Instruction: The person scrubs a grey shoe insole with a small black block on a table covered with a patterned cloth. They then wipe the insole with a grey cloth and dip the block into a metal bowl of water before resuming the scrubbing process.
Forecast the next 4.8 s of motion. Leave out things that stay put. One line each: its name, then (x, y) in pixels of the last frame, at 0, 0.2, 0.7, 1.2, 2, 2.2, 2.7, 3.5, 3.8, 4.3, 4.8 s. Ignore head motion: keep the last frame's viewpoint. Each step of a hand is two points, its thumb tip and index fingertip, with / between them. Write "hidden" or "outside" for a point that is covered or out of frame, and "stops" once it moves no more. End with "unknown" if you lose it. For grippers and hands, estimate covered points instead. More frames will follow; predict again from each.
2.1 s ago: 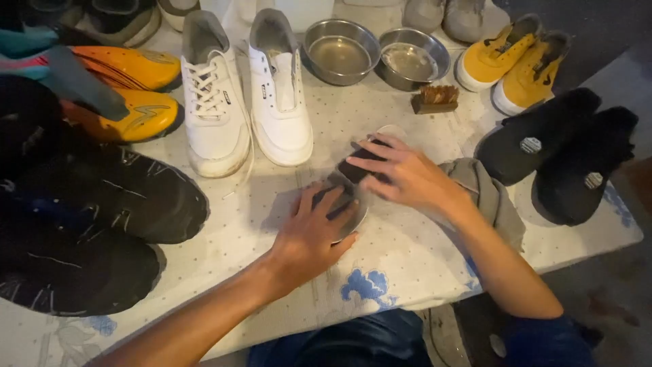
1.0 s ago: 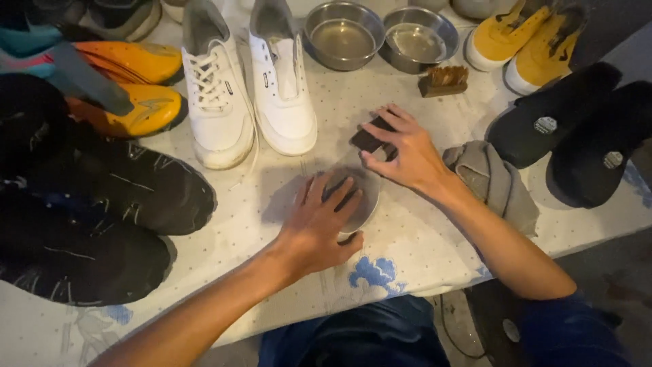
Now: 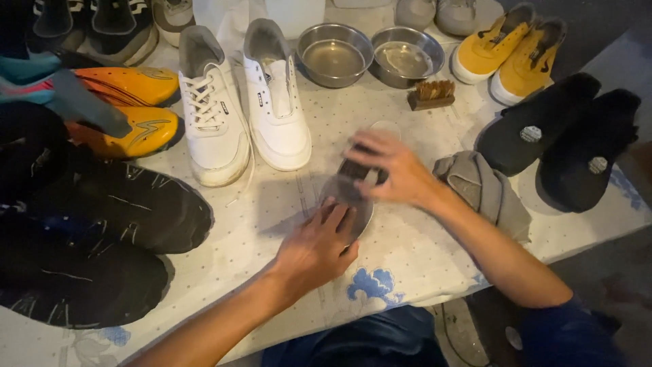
small black scrubbing block: (364, 166) (368, 154) (371, 155) (366, 173) (372, 146) (370, 158) (366, 175) (381, 171) (379, 176) (385, 163) (386, 171)
left hand: (360, 240)/(354, 216) (360, 240)/(353, 214) (359, 246)/(351, 216) (362, 243)/(353, 215) (360, 241)/(351, 214) (358, 240)/(354, 213) (356, 241)/(352, 212) (359, 240)/(355, 226) (337, 245)/(349, 218) (331, 228)/(344, 205) (340, 218)/(347, 204)
right hand: (353, 183)/(342, 153) (355, 169)/(353, 140) (360, 169)/(354, 142) (355, 192)/(345, 160) (359, 169)/(362, 135) (355, 178)/(356, 144) (355, 196)/(345, 164) (369, 192)/(360, 161) (369, 194)/(361, 162) (371, 179)/(368, 152) (374, 188)/(367, 160)

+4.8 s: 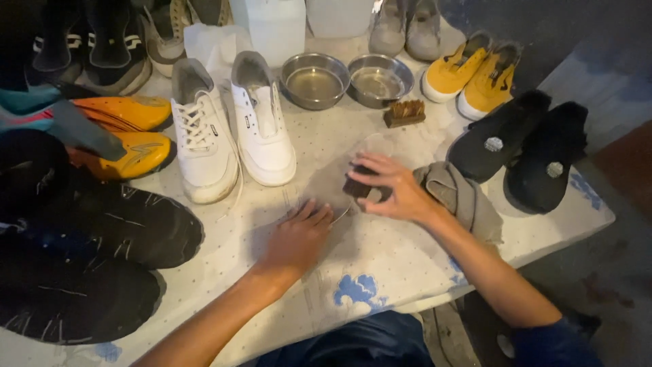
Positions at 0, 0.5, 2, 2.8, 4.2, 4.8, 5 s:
small black scrubbing block: (365, 182) (365, 164) (384, 138) (365, 168) (368, 153) (373, 151) (364, 167)
right hand: (355, 199)/(347, 173) (354, 176)/(356, 149) (373, 148)/(379, 130) (355, 178)/(355, 156) (358, 169)/(363, 137) (356, 163)/(358, 138) (352, 181)/(348, 154)

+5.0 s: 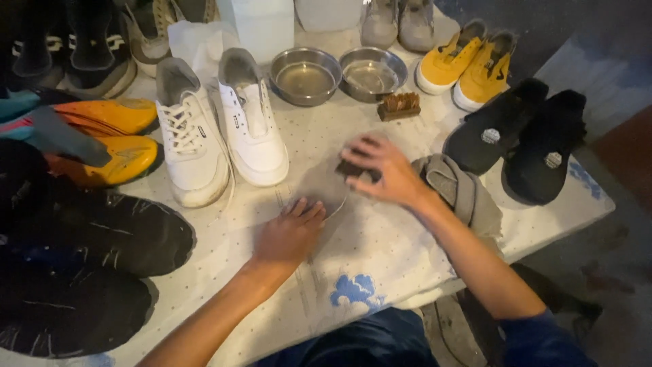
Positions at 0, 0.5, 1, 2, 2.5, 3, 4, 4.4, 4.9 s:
small black scrubbing block: (358, 166) (360, 165) (386, 147) (375, 148) (371, 144) (379, 136) (362, 152) (357, 158) (363, 165)
right hand: (346, 181)/(341, 154) (346, 172)/(343, 150) (371, 160)/(372, 133) (361, 157)/(364, 136) (358, 154)/(364, 132) (380, 145)/(371, 128) (351, 164)/(354, 138) (348, 173)/(347, 146) (348, 180)/(345, 155)

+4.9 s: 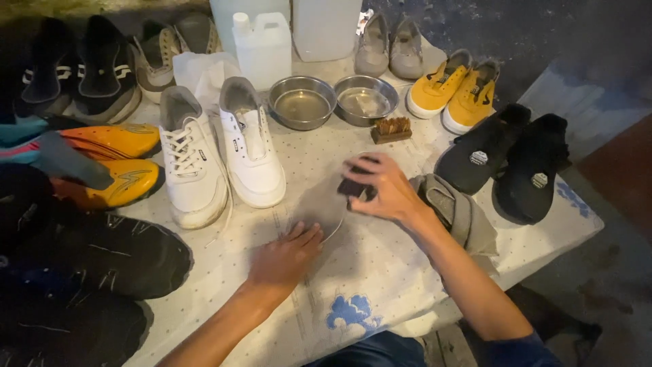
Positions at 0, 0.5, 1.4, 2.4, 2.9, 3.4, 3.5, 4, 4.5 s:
small black scrubbing block: (358, 185) (363, 176) (371, 163) (381, 154) (377, 156) (382, 154) (376, 163) (377, 161) (378, 172)
right hand: (343, 200)/(341, 176) (351, 194)/(353, 172) (360, 179)/(363, 154) (373, 164)/(375, 142) (368, 165)/(373, 144) (374, 164)/(378, 142) (367, 178)/(367, 154) (367, 174)/(368, 152) (368, 186)/(368, 162)

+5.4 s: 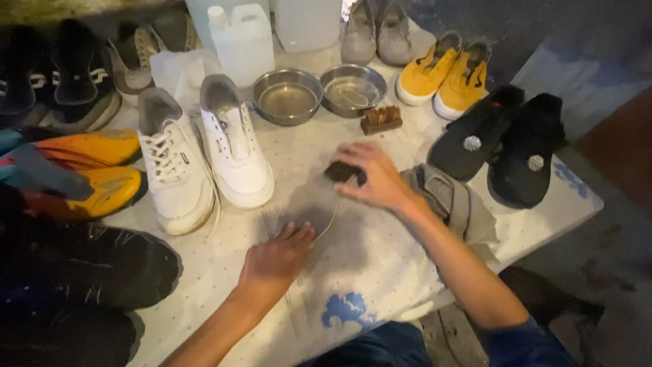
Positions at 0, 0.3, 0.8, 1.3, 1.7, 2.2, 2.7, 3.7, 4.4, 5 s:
small black scrubbing block: (345, 171) (346, 170) (348, 172) (358, 166) (376, 150) (371, 149) (365, 146) (367, 142) (374, 145) (381, 148)
left hand: (304, 250)/(310, 236) (305, 248)/(312, 237) (300, 250)/(309, 231) (305, 248)/(308, 228) (295, 248)/(308, 228) (286, 251)/(309, 232) (301, 248)/(310, 230) (286, 250)/(308, 230) (290, 253)/(309, 231) (283, 256)/(311, 233)
right hand: (333, 188)/(332, 156) (334, 186)/(333, 158) (338, 190)/(334, 160) (349, 184)/(345, 156) (366, 162)/(371, 139) (360, 161)/(366, 138) (353, 154)/(361, 135) (354, 153)/(365, 131) (364, 157)/(369, 134) (374, 160)/(372, 135)

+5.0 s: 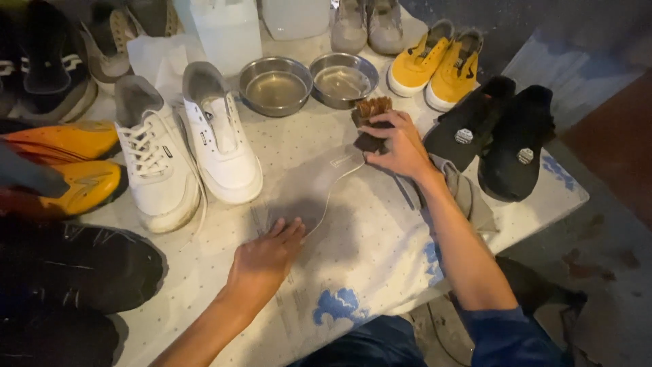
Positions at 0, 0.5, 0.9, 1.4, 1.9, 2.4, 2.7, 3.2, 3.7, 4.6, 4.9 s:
small black scrubbing block: (372, 141) (360, 143) (317, 165) (311, 165) (333, 158) (334, 170) (332, 175) (342, 167) (349, 156) (342, 143) (355, 135)
left hand: (272, 252)/(300, 228) (290, 244)/(302, 226) (301, 237)/(303, 226) (290, 244)/(300, 230) (304, 238)/(294, 234) (292, 225)/(290, 207) stops
right hand: (365, 153)/(363, 127) (348, 155)/(352, 133) (305, 181)/(302, 157) (297, 180)/(303, 157) (323, 174)/(321, 148) (323, 182)/(318, 154) (322, 193)/(315, 170) (333, 185)/(328, 163) (339, 171)/(333, 147) (331, 154)/(332, 133) (343, 145)/(347, 125)

